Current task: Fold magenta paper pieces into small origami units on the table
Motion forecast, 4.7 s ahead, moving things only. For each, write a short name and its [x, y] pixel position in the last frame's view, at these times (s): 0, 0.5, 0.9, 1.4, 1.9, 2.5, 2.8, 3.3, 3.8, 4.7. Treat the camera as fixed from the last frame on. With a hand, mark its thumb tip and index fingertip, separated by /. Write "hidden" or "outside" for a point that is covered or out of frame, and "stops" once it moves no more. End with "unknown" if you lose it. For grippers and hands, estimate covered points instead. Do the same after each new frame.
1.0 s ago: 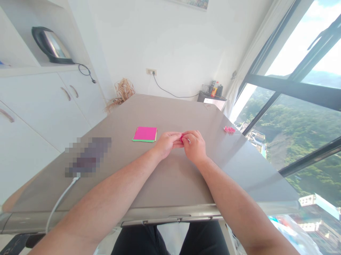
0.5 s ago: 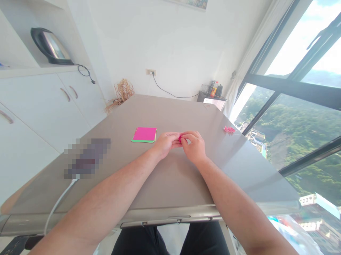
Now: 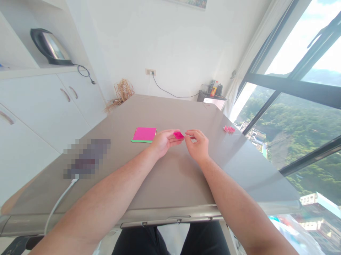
small folded magenta origami unit: [178, 135] [181, 137] [183, 137] [182, 137] [178, 134] [178, 133] [184, 128] [240, 132] [237, 134] [237, 133]
left hand: [174, 132]/[180, 131] [180, 134]/[184, 134] [185, 135]/[187, 137] [183, 133]/[184, 135] [175, 127]/[178, 130] [175, 129]/[177, 130] [178, 130]/[180, 132] [187, 142]/[185, 146] stops
right hand: [187, 136]/[185, 135] [183, 138]/[180, 139] [184, 137]/[181, 142] [184, 138]/[180, 141] [183, 139]/[177, 140] [183, 138]/[178, 140] [189, 134]/[184, 136] [244, 135]/[240, 136] [242, 137]/[239, 136] [241, 136]/[238, 136]

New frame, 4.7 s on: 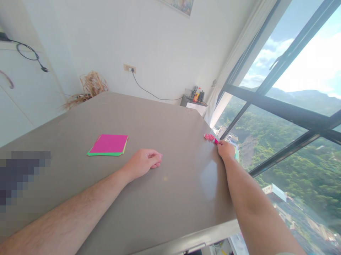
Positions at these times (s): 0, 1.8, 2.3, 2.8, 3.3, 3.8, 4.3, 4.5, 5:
magenta paper sheet: [109, 144] [109, 144] [111, 146] [106, 145] [156, 150] [157, 152] [154, 148] [156, 143] [155, 146]
right hand: [220, 145]/[218, 144] [117, 151]/[118, 142] [119, 153]/[120, 151] [130, 140]/[128, 145] [168, 142]/[170, 145] [164, 151]/[163, 151] [161, 154]/[160, 150] [164, 147]/[165, 149] [164, 146]/[165, 148]

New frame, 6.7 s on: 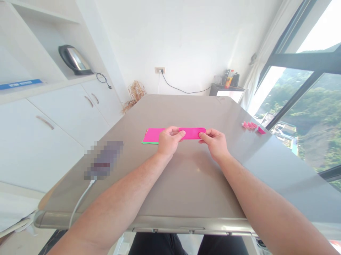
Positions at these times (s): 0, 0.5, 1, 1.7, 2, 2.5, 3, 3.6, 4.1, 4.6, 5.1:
magenta paper sheet: [192, 133] [192, 133] [195, 142] [199, 145] [197, 148] [197, 147] [195, 147] [195, 152] [197, 148] [200, 143] [202, 140]
left hand: [186, 131]/[183, 131] [186, 131]/[183, 131] [189, 137]/[187, 129] [196, 138]/[192, 140] [195, 139]/[192, 141] [192, 135]/[190, 139] [191, 134]/[189, 137] [193, 137]/[191, 140] [195, 139]/[193, 142] [194, 146]/[194, 149] [194, 148]/[194, 151]
right hand: [199, 133]/[202, 136] [199, 133]/[202, 136] [199, 134]/[200, 130] [196, 136]/[199, 140] [195, 138]/[198, 141] [197, 134]/[199, 140] [196, 135]/[198, 140] [194, 138]/[195, 141] [197, 134]/[198, 139] [203, 131]/[205, 135] [208, 127]/[209, 132]

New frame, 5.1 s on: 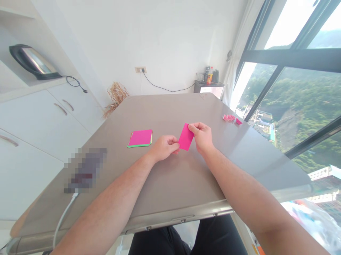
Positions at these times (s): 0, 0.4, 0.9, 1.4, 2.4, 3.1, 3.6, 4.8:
magenta paper sheet: [186, 137] [182, 136] [176, 136] [177, 141] [176, 137] [177, 145] [175, 145] [170, 146]
left hand: [179, 145]/[180, 148] [178, 140]/[176, 144] [168, 134]/[170, 138] [173, 138]/[176, 140] [174, 136]/[176, 138] [161, 129]/[162, 130] [174, 140]/[174, 143] [174, 137]/[172, 140]
right hand: [189, 125]/[191, 129] [189, 125]/[189, 129] [180, 135]/[181, 131] [179, 138]/[177, 141] [179, 137]/[178, 140] [181, 140]/[185, 143] [178, 139]/[179, 140] [177, 141]/[175, 139]

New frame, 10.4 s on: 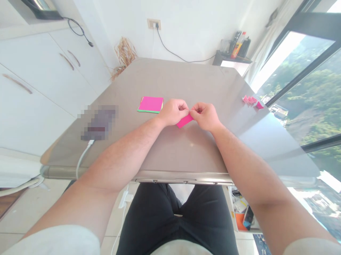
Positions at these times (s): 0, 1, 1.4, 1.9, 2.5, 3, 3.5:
magenta paper sheet: [185, 120] [184, 117] [185, 120] [186, 118] [185, 117] [185, 120] [181, 99]
left hand: [187, 113]/[187, 115] [185, 109]/[184, 112] [188, 111]/[187, 113] [187, 110]/[185, 113] [183, 109]/[186, 113] [187, 112]/[185, 115] [178, 96]/[176, 96]
right hand: [193, 114]/[194, 116] [193, 110]/[194, 111] [192, 113]/[193, 116] [192, 112]/[194, 115] [194, 112]/[195, 115] [190, 112]/[194, 116] [197, 104]/[199, 94]

